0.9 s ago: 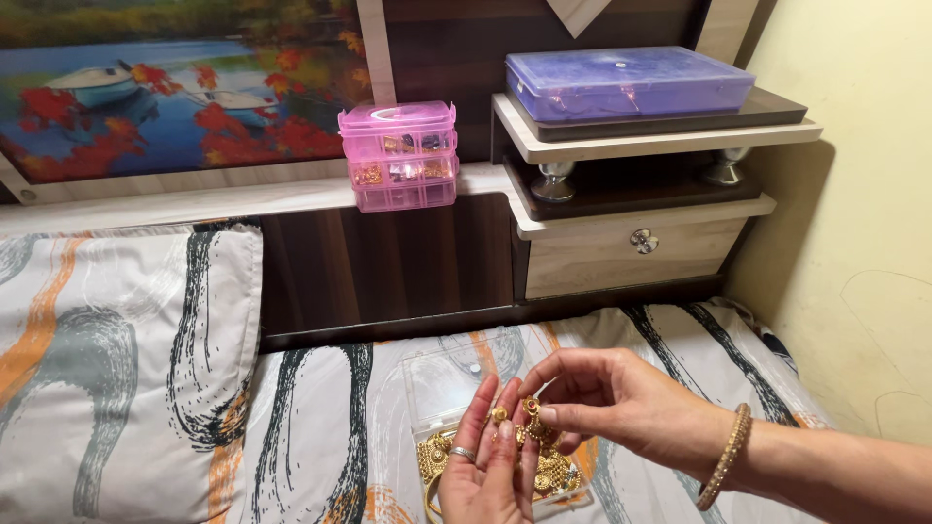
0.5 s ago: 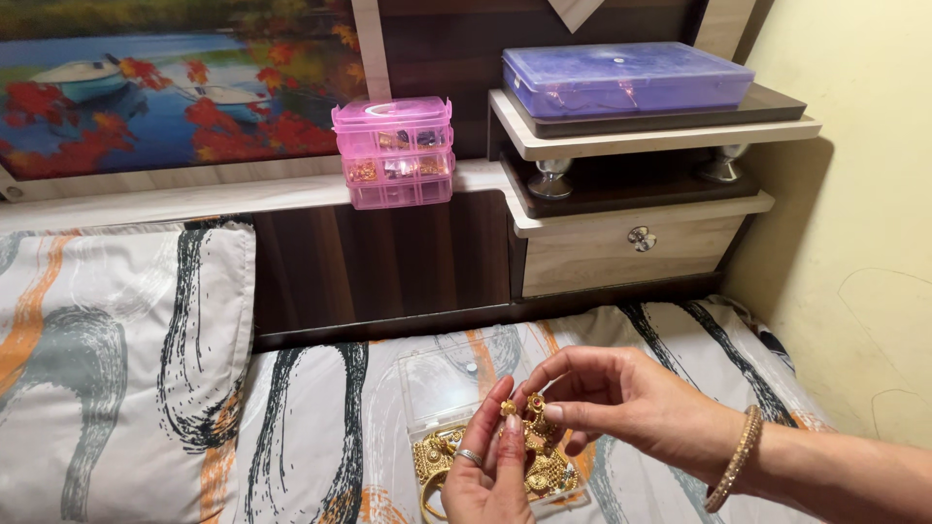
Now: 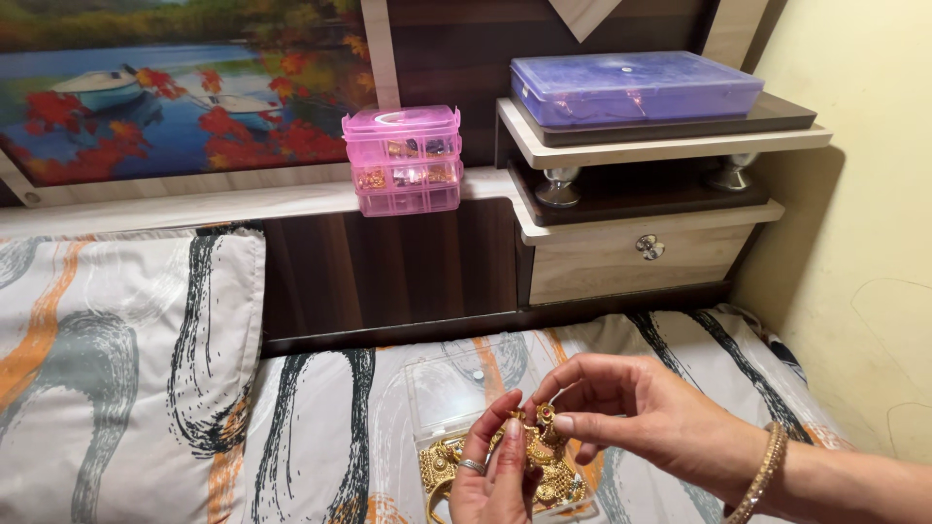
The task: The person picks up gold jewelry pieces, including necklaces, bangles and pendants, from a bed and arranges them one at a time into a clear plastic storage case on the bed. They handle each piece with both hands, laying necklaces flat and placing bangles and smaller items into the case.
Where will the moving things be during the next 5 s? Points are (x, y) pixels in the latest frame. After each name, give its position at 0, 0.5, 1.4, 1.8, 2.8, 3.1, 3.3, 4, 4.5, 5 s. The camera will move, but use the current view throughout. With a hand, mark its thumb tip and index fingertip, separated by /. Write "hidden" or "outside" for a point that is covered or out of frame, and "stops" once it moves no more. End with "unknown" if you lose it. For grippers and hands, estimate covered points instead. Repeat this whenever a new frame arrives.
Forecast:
gold dangling earring: (546, 425) (543, 425) (556, 412) (556, 410) (532, 446) (531, 463) (528, 473) (518, 470) (522, 463) (513, 458)
small gold earring: (517, 418) (517, 419) (540, 409) (527, 413) (492, 462) (496, 480) (497, 486) (490, 490) (481, 483) (474, 486)
left hand: (513, 423)/(512, 403) (528, 425)/(511, 385) (561, 422)/(525, 401) (544, 425)/(517, 399) (495, 479)/(478, 456) (502, 493)/(486, 477) (502, 499)/(487, 484) (494, 501)/(483, 489) (483, 493)/(472, 480) (478, 495)/(465, 480)
right hand: (559, 419)/(538, 407) (561, 421)/(537, 403) (564, 403)/(543, 393) (565, 399)/(549, 382) (543, 453)/(535, 443) (534, 466)/(531, 454) (534, 475)/(532, 463) (527, 465)/(523, 454) (531, 458)/(531, 446) (512, 443)/(509, 436)

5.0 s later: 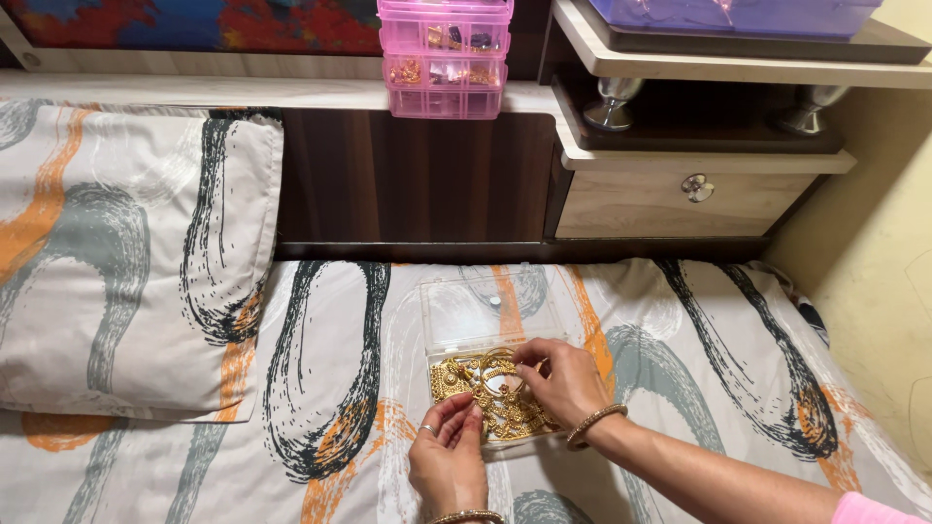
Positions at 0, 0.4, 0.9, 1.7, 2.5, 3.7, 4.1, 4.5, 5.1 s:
gold dangling earring: (520, 381) (503, 379) (505, 386) (496, 365) (492, 367) (493, 372) (492, 368) (496, 358) hidden
small gold earring: (476, 403) (479, 404) (478, 404) (468, 400) (468, 403) (464, 403) (469, 405) (475, 406) (499, 396)
left hand: (479, 412)/(468, 398) (483, 411)/(471, 399) (480, 411)/(469, 399) (472, 409)/(460, 397) (471, 413)/(459, 401) (468, 414)/(457, 402) (472, 416)/(461, 404) (478, 419)/(467, 406) (498, 408)/(486, 396)
right hand: (521, 367)/(518, 360) (504, 398)/(501, 372) (503, 401)/(503, 377) (498, 366)/(497, 351) (492, 366)/(489, 359) (501, 368)/(495, 362) (494, 366)/(489, 358) (498, 356)/(499, 347) (505, 387)/(500, 382)

